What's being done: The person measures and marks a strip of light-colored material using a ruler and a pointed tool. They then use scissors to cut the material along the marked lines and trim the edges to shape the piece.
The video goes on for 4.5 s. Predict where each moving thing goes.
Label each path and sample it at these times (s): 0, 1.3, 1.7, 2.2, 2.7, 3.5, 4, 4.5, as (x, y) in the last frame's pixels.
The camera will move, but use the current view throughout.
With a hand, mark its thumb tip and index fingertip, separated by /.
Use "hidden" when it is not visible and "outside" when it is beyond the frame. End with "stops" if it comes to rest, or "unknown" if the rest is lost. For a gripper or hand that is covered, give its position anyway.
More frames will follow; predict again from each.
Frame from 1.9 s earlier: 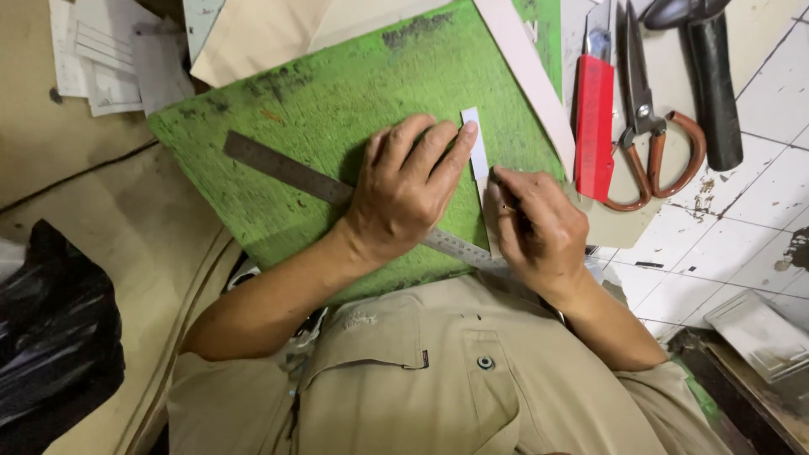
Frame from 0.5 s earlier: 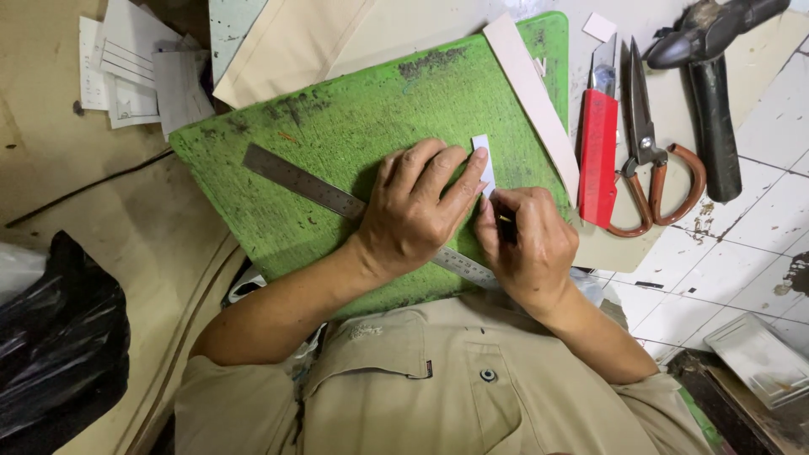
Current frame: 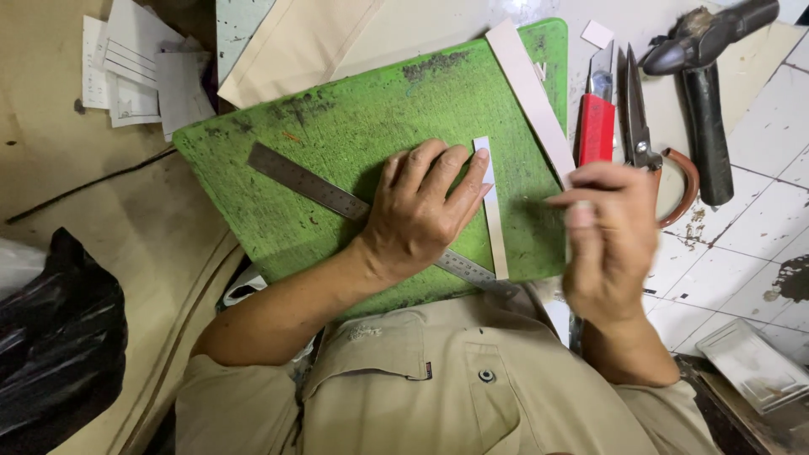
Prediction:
thin brass pointed tool: (562, 202) (515, 154) (515, 152) (514, 154) (516, 152) (520, 153) (530, 157) (529, 159)
left hand: (485, 181)/(485, 155) (474, 178)/(469, 170) (468, 178)/(459, 184) (470, 176)/(459, 182) (470, 175)/(468, 170) (472, 177)/(472, 162) (476, 175)/(478, 155) (480, 168)/(477, 157)
right hand: (584, 203)/(556, 200) (524, 152)/(508, 148) (524, 149)/(509, 148) (522, 150)/(509, 150) (525, 150)/(511, 148) (530, 153)/(518, 146) (544, 162)/(530, 159) (555, 157)/(568, 166)

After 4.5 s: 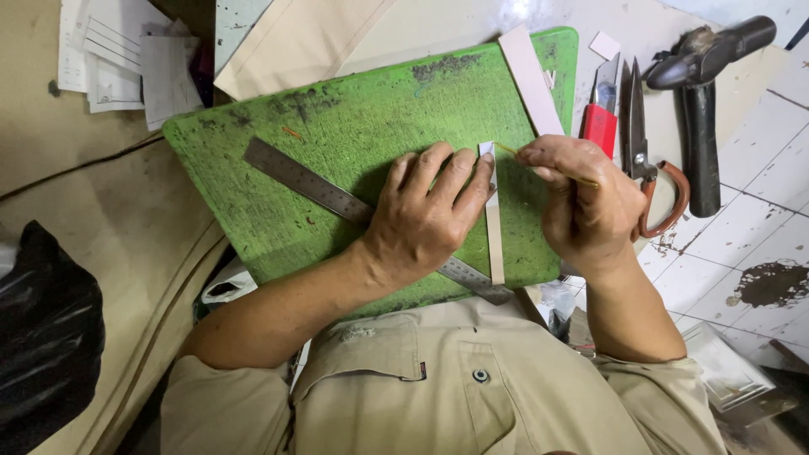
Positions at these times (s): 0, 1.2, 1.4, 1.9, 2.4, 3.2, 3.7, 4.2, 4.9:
narrow beige leather strip: (493, 217) (491, 217) (491, 217) (494, 220) (519, 257) (480, 206) (476, 198) (475, 196) (478, 187)
small white paper template: (490, 174) (489, 174) (489, 174) (493, 194) (536, 194) (533, 205) (470, 153) stops
thin brass pointed tool: (546, 166) (528, 165) (533, 165) (513, 217) (570, 229) (567, 233) hidden hidden (487, 203)
left hand: (488, 172)/(485, 161) (477, 181)/(475, 171) (476, 182)/(478, 167) (482, 205)/(494, 182) (515, 239)/(523, 232) (474, 208)/(443, 207) (457, 176)/(459, 151) (456, 175)/(472, 146) (456, 176)/(474, 144)
right hand: (566, 164)/(594, 175) (540, 166)/(526, 161) (546, 161)/(529, 159) (489, 217)/(506, 187) (547, 210)/(553, 213) (528, 218)/(541, 197) (478, 176)/(478, 152) (477, 175)/(475, 150) (464, 184)/(474, 164)

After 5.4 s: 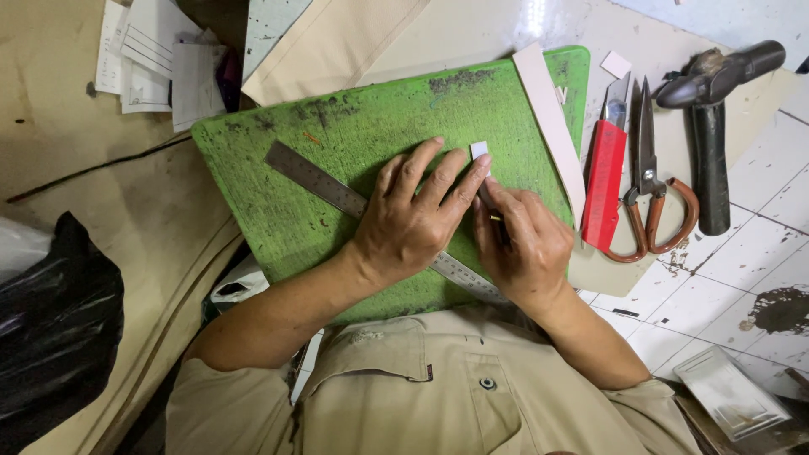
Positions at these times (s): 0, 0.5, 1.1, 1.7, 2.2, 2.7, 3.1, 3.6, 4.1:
thin brass pointed tool: (497, 219) (496, 218) (496, 218) (496, 219) (497, 218) (555, 189) (520, 149) (510, 145) (518, 148)
right hand: (478, 201)/(486, 187) (477, 198)/(485, 185) (475, 200)/(484, 185) (476, 201)/(485, 184) (476, 200)/(485, 183) (575, 198)/(543, 185) (524, 144)/(520, 149) (512, 140)/(503, 146) (523, 144)/(508, 146)

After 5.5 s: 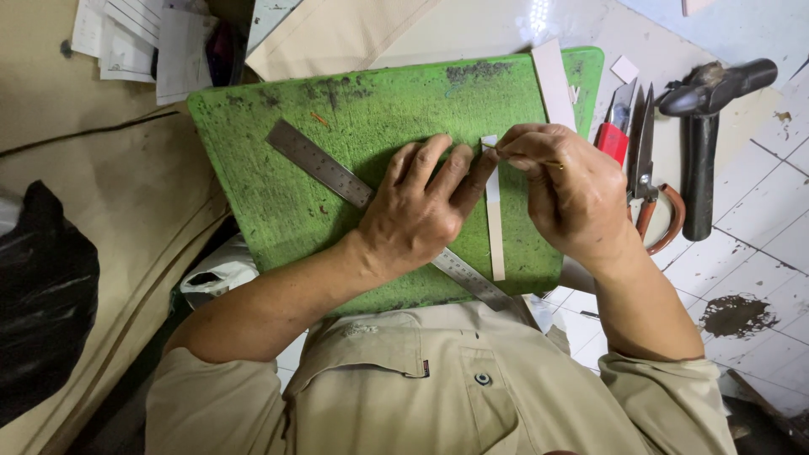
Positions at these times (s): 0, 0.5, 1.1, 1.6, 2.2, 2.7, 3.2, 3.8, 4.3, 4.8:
narrow beige leather strip: (494, 212) (493, 213) (494, 212) (491, 209) (491, 209) (505, 235) (522, 270) (534, 287) (586, 252) (593, 224)
small white paper template: (492, 173) (493, 173) (498, 172) (456, 193) hidden hidden hidden hidden (430, 235) (430, 235)
thin brass pointed tool: (521, 155) (531, 154) (541, 158) (549, 114) (535, 132) stops
scissors with red-brown handles: (643, 185) (643, 185) (643, 185) (643, 185) (643, 185) (641, 184) (632, 179) (654, 241) (585, 265) (591, 251)
left hand: (465, 177)/(490, 150) (467, 177)/(494, 147) (470, 176)/(496, 148) (443, 182)/(447, 167) (479, 188)/(465, 158) (517, 200)/(505, 174) (569, 259)/(566, 228) (600, 275)/(592, 260) (623, 265)/(614, 253) (620, 245)/(616, 230)
right hand: (532, 147)/(511, 152) (539, 148)/(520, 150) (558, 153)/(537, 157) (556, 160)/(542, 147) (552, 204)/(557, 185) (603, 231)/(649, 200) (610, 222)/(656, 184) (606, 269)/(648, 218) (582, 329)/(560, 218) (587, 296)/(584, 185)

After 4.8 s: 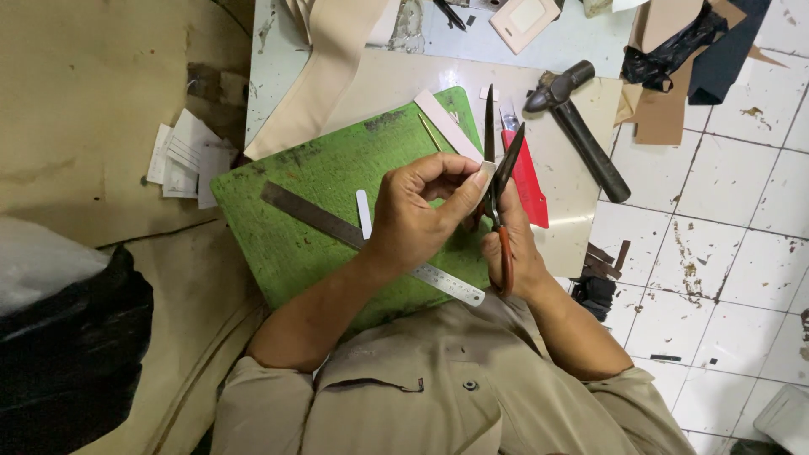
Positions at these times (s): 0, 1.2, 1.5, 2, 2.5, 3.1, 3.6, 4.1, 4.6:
scissors with red-brown handles: (494, 205) (494, 208) (496, 211) (497, 212) (498, 214) (501, 215) (509, 217) (497, 218) (493, 218)
left hand: (483, 179)/(483, 173) (481, 186)/(484, 181) (480, 186)/(485, 183) (480, 187)/(483, 185) (479, 188)/(482, 188) (472, 189)/(478, 189) (468, 190)/(474, 188) (475, 194)/(479, 189) (478, 191)/(482, 186)
right hand: (490, 229)/(476, 163) (493, 239)/(475, 168) (494, 248)/(475, 187) (496, 247)/(479, 208) (494, 250)/(484, 220) (495, 253)/(482, 218) (510, 261)/(480, 211) (495, 263)/(471, 212) (489, 265)/(466, 207)

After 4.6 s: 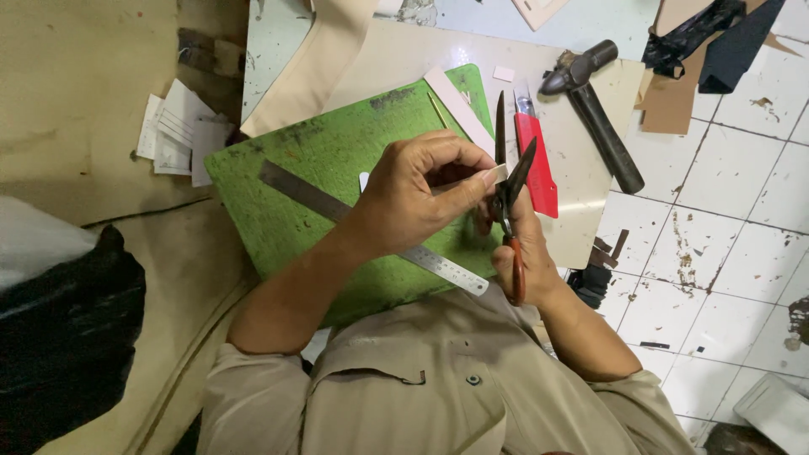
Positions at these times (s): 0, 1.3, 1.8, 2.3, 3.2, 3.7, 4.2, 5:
narrow beige leather strip: (493, 176) (460, 184) (456, 183) (456, 181) (450, 181) (451, 180) (452, 179) (450, 169)
scissors with red-brown handles: (503, 207) (500, 203) (500, 204) (502, 205) (507, 211) (510, 214) (514, 213) (522, 208)
left hand: (493, 179)/(497, 173) (493, 175)/(499, 172) (485, 176)/(491, 170) (485, 175)/(492, 173) (488, 181)/(489, 179) (484, 184)/(484, 186) (486, 187)/(487, 186) (478, 181)/(475, 187)
right hand: (499, 257)/(475, 194) (497, 251)/(475, 189) (496, 248)/(480, 192) (503, 248)/(483, 190) (501, 253)/(485, 213) (506, 256)/(487, 212) (512, 259)/(494, 218) (521, 258)/(502, 208)

